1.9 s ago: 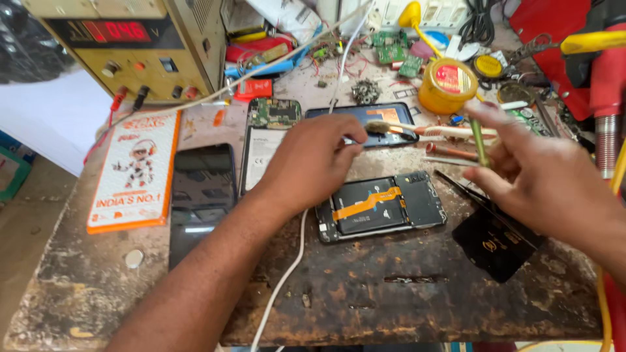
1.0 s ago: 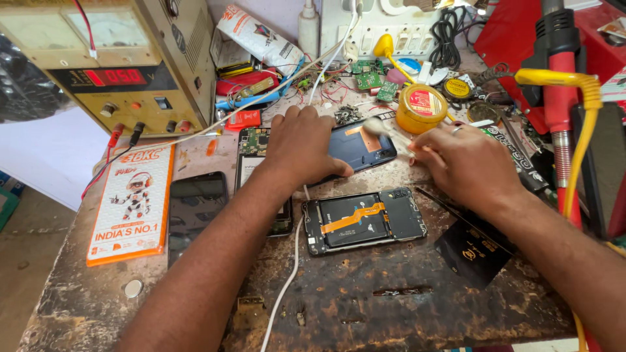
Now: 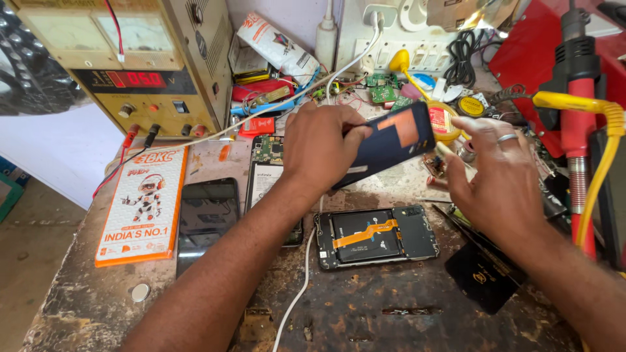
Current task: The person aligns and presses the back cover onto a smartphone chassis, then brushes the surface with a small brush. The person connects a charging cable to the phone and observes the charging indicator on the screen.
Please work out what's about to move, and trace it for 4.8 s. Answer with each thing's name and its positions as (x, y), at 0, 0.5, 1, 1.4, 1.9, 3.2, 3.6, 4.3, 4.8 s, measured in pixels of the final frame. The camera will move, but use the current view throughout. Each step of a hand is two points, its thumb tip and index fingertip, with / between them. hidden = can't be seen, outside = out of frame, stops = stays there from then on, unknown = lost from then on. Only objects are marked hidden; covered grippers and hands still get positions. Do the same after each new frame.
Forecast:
blue phone back cover: (379, 147) (399, 119) (342, 137) (326, 146) (330, 165) (385, 182) (379, 182) (383, 183) (394, 187)
tiny dark phone side button: hidden hidden hidden hidden (377, 213) (412, 167) (423, 166) stops
left hand: (366, 132)/(358, 127) (385, 107)/(375, 104) (330, 124)/(316, 122) (316, 136)/(304, 116) (324, 149)/(323, 140) (396, 190)/(379, 151) (373, 183)/(384, 156) (370, 201)/(398, 156) (394, 223)/(396, 159)
right hand: (451, 157)/(459, 124) (415, 137)/(426, 128) (401, 178)/(399, 170) (395, 234)/(395, 194) (401, 223)/(396, 208) (422, 171)/(411, 154) (430, 177)/(423, 158) (435, 177)/(429, 159) (440, 172)/(433, 158)

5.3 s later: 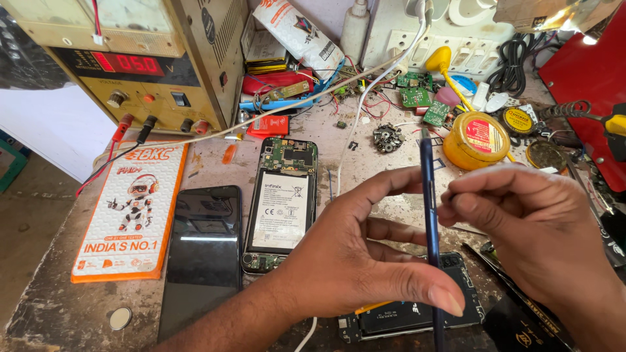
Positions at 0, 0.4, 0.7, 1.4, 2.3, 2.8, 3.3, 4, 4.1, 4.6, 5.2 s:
blue phone back cover: (432, 240) (431, 233) (428, 232) (433, 236) (430, 236) (429, 239) (442, 246) (425, 239) (429, 240) (425, 220) (398, 214)
tiny dark phone side button: (453, 198) (457, 189) (454, 193) (437, 206) (431, 212) (431, 211) hidden hidden hidden hidden hidden
left hand: (452, 289)/(428, 180) (452, 281)/(422, 173) (454, 286)/(421, 175) (456, 292)/(421, 181) (455, 283)/(418, 182) (458, 290)/(419, 187) (469, 311)/(426, 192) (442, 281)/(419, 190) (448, 285)/(423, 190) (447, 281)/(430, 185) (404, 227)/(414, 188)
right hand: (465, 202)/(458, 188) (473, 192)/(461, 176) (469, 199)/(463, 184) (453, 213)/(453, 200) (436, 218)/(432, 200) (437, 220)/(430, 203) (435, 219)/(440, 200) (435, 215)/(449, 206) (436, 219)/(449, 208) (450, 200)/(461, 186) (440, 219)/(455, 215)

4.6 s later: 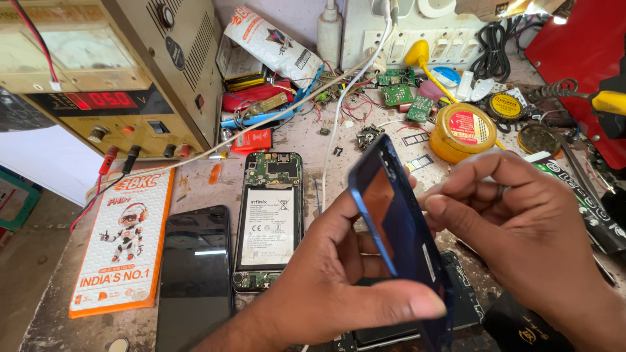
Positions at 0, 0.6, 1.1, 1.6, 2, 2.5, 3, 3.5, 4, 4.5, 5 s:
blue phone back cover: (403, 235) (382, 227) (404, 236) (399, 241) (393, 242) (391, 240) (408, 239) (396, 229) (394, 232) (422, 247) (418, 244)
left hand: (425, 301)/(409, 195) (388, 241)/(396, 198) (400, 253)/(403, 231) (395, 258)/(404, 241) (393, 261)/(403, 243) (391, 258)/(401, 240) (405, 259)/(411, 240) (407, 247)/(407, 218) (403, 244)/(403, 216) (474, 317)/(420, 186) (440, 313)/(402, 176)
right hand: (436, 206)/(445, 190) (427, 227)/(441, 221) (432, 228)/(463, 210) (440, 252)/(458, 236) (434, 263)/(451, 244) (432, 254)/(451, 240) (448, 246)/(493, 191) (437, 222)/(468, 183) (421, 205)/(435, 173) (433, 203)/(430, 184) (441, 204)/(425, 187)

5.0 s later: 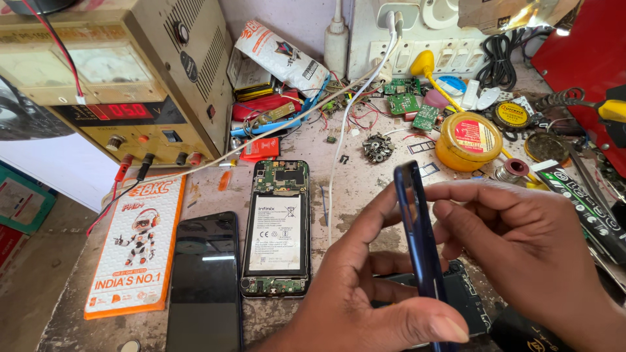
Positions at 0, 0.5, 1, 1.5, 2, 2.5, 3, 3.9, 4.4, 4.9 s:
blue phone back cover: (422, 252) (414, 236) (414, 237) (416, 244) (414, 245) (419, 243) (420, 248) (431, 254) (410, 246) (409, 248)
tiny dark phone side button: hidden hidden hidden (440, 238) (430, 223) (428, 218) hidden hidden hidden hidden
left hand: (442, 323)/(406, 184) (419, 309)/(391, 173) (399, 311)/(404, 187) (397, 324)/(425, 197) (421, 323)/(420, 198) (435, 319)/(410, 176) (434, 317)/(400, 173) (460, 335)/(406, 184) (434, 300)/(419, 199) (429, 298)/(421, 213)
right hand: (447, 211)/(430, 195) (443, 228)/(429, 220) (448, 234)/(436, 223) (452, 236)/(443, 228) (443, 238)/(437, 213) (446, 233)/(444, 214) (438, 236)/(434, 209) (439, 225)/(456, 203) (444, 229)/(464, 211) (443, 229)/(459, 208)

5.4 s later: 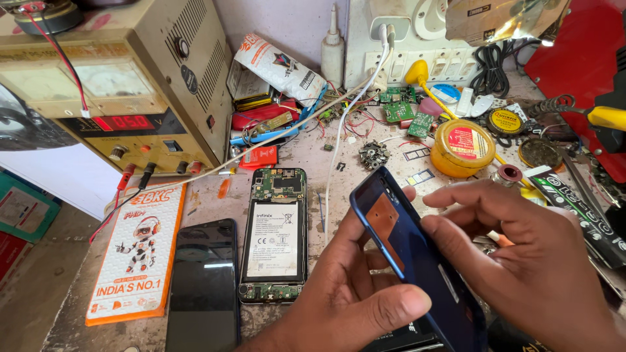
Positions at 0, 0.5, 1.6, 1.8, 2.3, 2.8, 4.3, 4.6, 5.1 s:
blue phone back cover: (419, 259) (410, 263) (320, 241) (324, 241) (330, 244) (331, 241) (340, 247) (343, 241) (318, 217)
orange and white toothbrush: (502, 240) (502, 240) (502, 240) (502, 240) (521, 198) (486, 201) (446, 196) (393, 251) (396, 319)
left hand: (418, 295)/(403, 197) (402, 284)/(363, 172) (284, 190)/(379, 179) (297, 192)/(379, 178) (302, 197)/(383, 194) (304, 197)/(386, 188) (317, 193)/(404, 209) (320, 181)/(396, 201) (280, 173)/(363, 167)
right hand: (436, 231)/(436, 200) (432, 235)/(409, 204) (485, 186)/(480, 166) (528, 193)/(522, 184) (535, 218)/(515, 190) (493, 220)/(489, 199) (463, 215)/(449, 189) (420, 269)/(396, 238) (412, 321)/(392, 299)

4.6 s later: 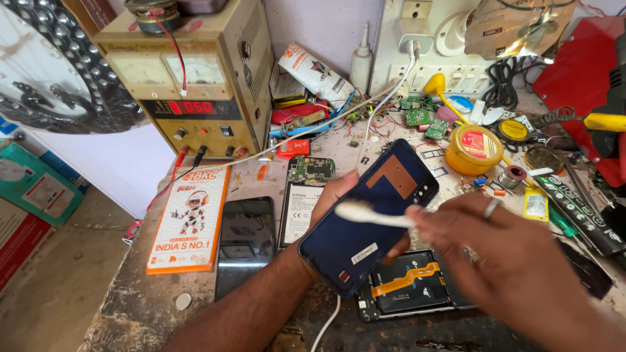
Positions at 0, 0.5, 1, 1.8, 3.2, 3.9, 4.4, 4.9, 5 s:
blue phone back cover: (369, 219) (351, 193) (349, 192) (347, 185) (350, 187) (350, 181) (328, 165) (355, 191) (364, 199)
orange and white toothbrush: (415, 222) (411, 281) (443, 226) (399, 272) (437, 259) (468, 218) stops
black phone chassis with orange flex cable: (411, 286) (411, 286) (411, 286) (411, 286) (411, 286) (413, 287) (430, 274) (509, 201) (511, 197)
left hand: (352, 167)/(415, 188) (324, 153)/(391, 154) (321, 155)/(384, 154) (314, 151)/(373, 156) (324, 157)/(368, 172) (320, 145)/(368, 157) (293, 133)/(343, 140) (328, 147)/(388, 163) (339, 154)/(398, 169)
right hand: (436, 242)/(417, 214) (426, 288)/(409, 271) (446, 248)/(447, 239) (415, 279)/(409, 273) (444, 266)/(443, 257) (426, 323)/(404, 242) (433, 292)/(436, 261) (526, 185)/(507, 177) (536, 190)/(509, 172)

